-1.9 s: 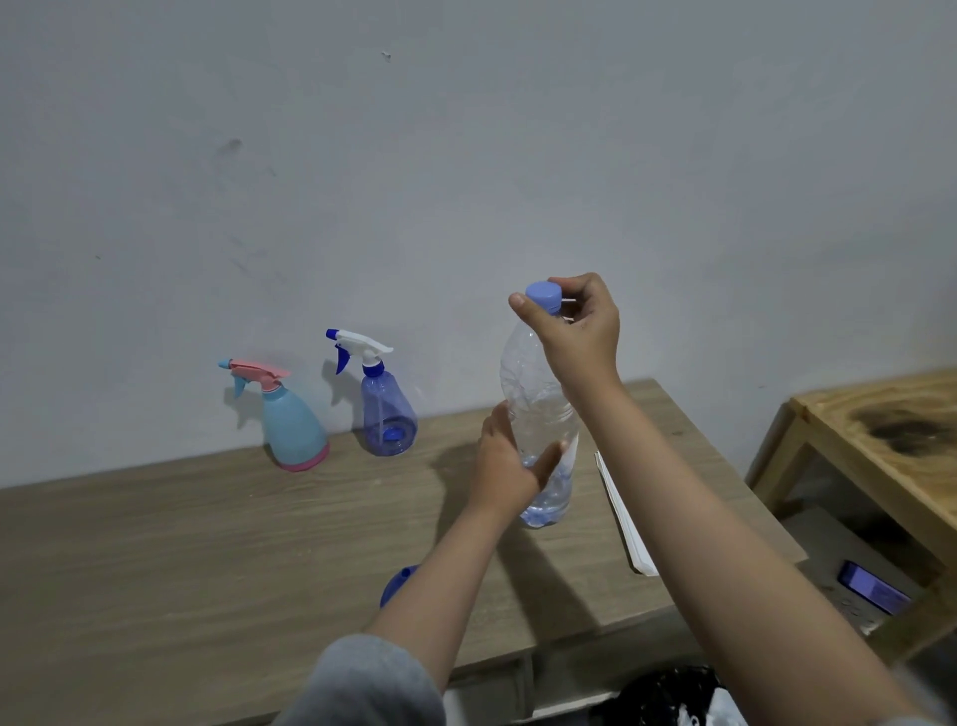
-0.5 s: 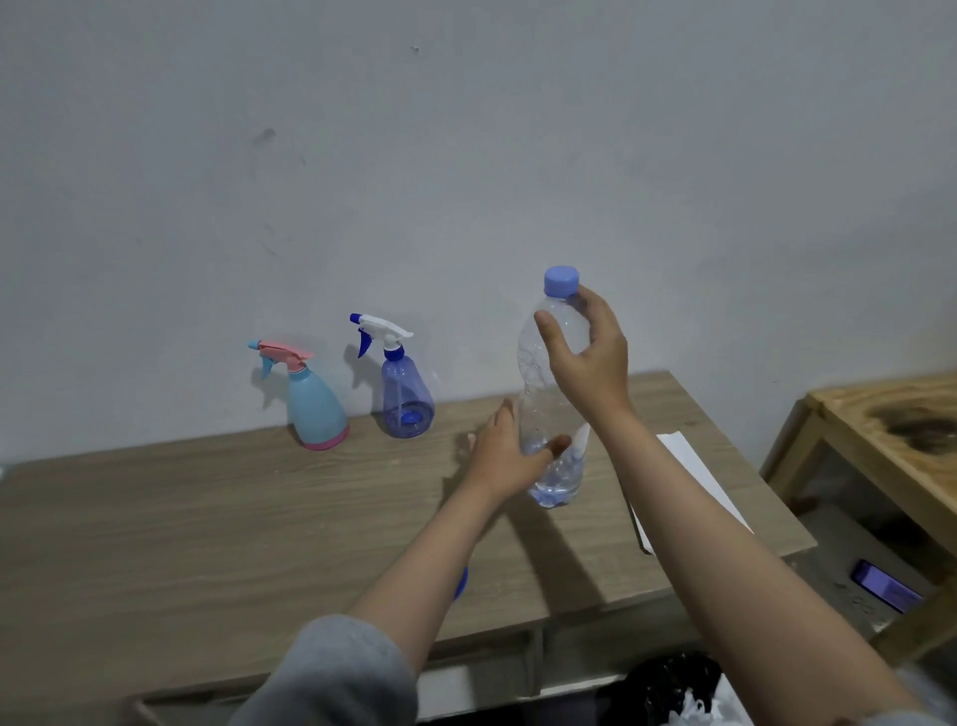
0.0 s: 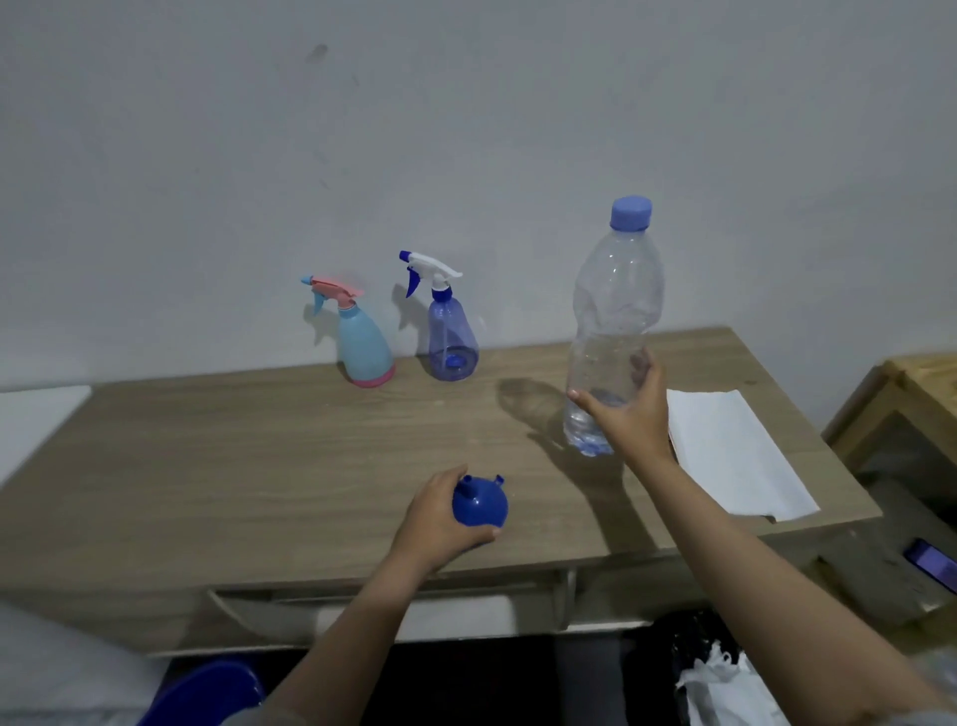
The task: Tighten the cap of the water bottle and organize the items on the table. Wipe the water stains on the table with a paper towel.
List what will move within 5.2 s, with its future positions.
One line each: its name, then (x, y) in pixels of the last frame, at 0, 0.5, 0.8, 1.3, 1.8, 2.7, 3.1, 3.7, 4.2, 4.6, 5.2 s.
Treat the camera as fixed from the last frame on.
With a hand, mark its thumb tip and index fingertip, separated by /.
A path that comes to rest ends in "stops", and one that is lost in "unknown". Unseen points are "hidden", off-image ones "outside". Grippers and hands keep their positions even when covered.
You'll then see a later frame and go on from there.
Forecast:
clear plastic water bottle with blue cap: (615, 329) (616, 276) (595, 242) (585, 252) (573, 265) stops
blue funnel: (480, 503) (498, 428) (521, 341) (524, 345) (516, 352) stops
white paper towel sheet: (740, 452) (740, 452) (740, 452) (740, 452) (740, 452) (728, 472) (728, 477) (740, 461) (751, 417) (767, 376) (788, 308)
left hand: (502, 534)/(465, 470) (512, 467)/(488, 421) (525, 381)/(508, 345) (515, 370)/(509, 333) (537, 365)/(506, 334) (732, 454)/(741, 458) (730, 453)/(740, 452) (759, 410)/(762, 413) (742, 348)/(749, 347) (740, 308)/(748, 312) (753, 260)/(766, 268)
right hand: (569, 393)/(633, 349) (565, 359)/(619, 325) (557, 318)/(605, 282) (554, 323)/(598, 285) (600, 358)/(638, 335) (777, 497)/(778, 504) (797, 493)/(791, 488) (807, 465)/(801, 467) (823, 399)/(814, 398) (844, 354)/(836, 354) (858, 323)/(858, 309)

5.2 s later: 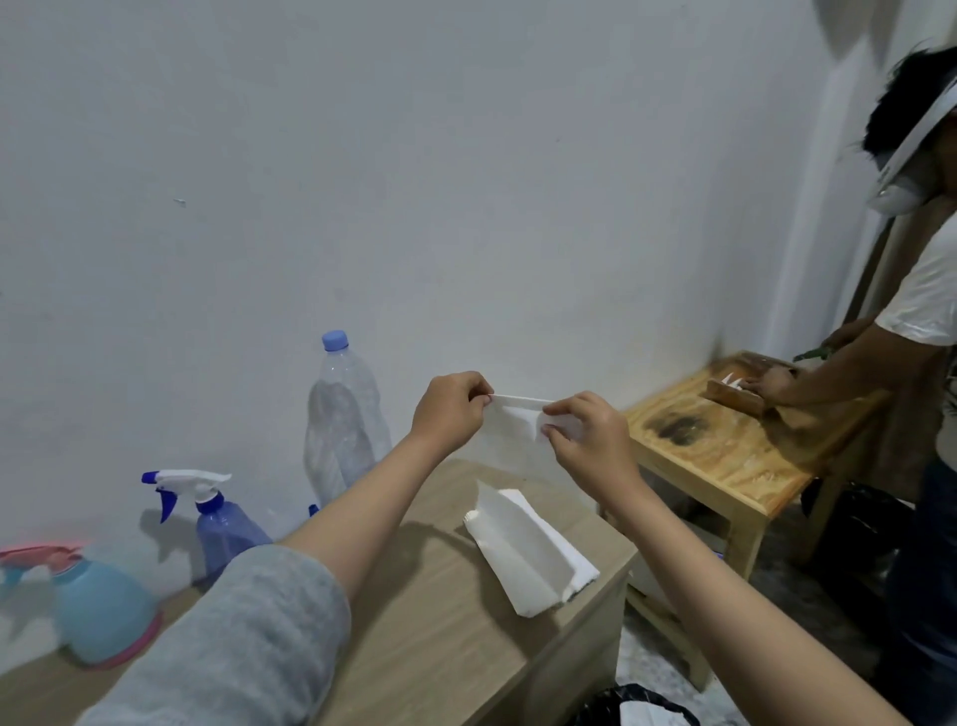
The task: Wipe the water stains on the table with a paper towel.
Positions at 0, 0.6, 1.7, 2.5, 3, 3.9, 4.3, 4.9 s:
white paper towel sheet: (517, 422) (478, 468) outside outside outside (208, 669) (314, 614) (416, 612)
left hand: (479, 398)/(489, 401) (431, 443)/(438, 443) outside outside outside (197, 673)/(207, 627) (302, 619)/(306, 580) (400, 620)/(408, 581)
right hand: (552, 427)/(549, 418) (517, 472)/(510, 463) outside outside outside (196, 696)/(224, 638) (310, 637)/(325, 590) (407, 647)/(423, 595)

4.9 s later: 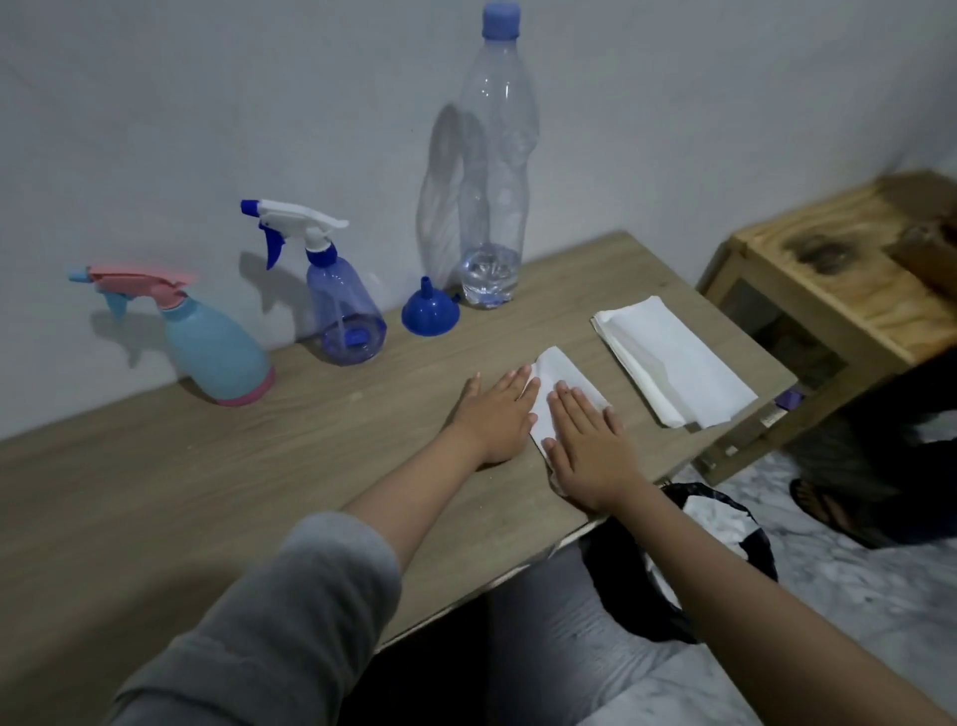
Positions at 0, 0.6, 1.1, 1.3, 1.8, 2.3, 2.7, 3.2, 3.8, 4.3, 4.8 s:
white paper towel sheet: (565, 409) (405, 540) (136, 658) (58, 690) outside (195, 484) (408, 415) (541, 431) (710, 534) (770, 539) (726, 558)
left hand: (532, 410)/(534, 374) (354, 552)/(370, 498) (54, 716)/(79, 638) outside outside (158, 513)/(161, 468) (380, 435)/(375, 398) (518, 453)/(504, 417) (690, 552)/(693, 549) (756, 565)/(757, 561) (718, 592)/(688, 592)
right hand: (550, 437)/(552, 390) (364, 597)/(393, 545) outside/(150, 664) outside/(72, 689) outside (174, 529)/(183, 474) (408, 450)/(395, 407) (554, 470)/(528, 420) (726, 555)/(713, 542) (785, 565)/(777, 562) (764, 577)/(748, 559)

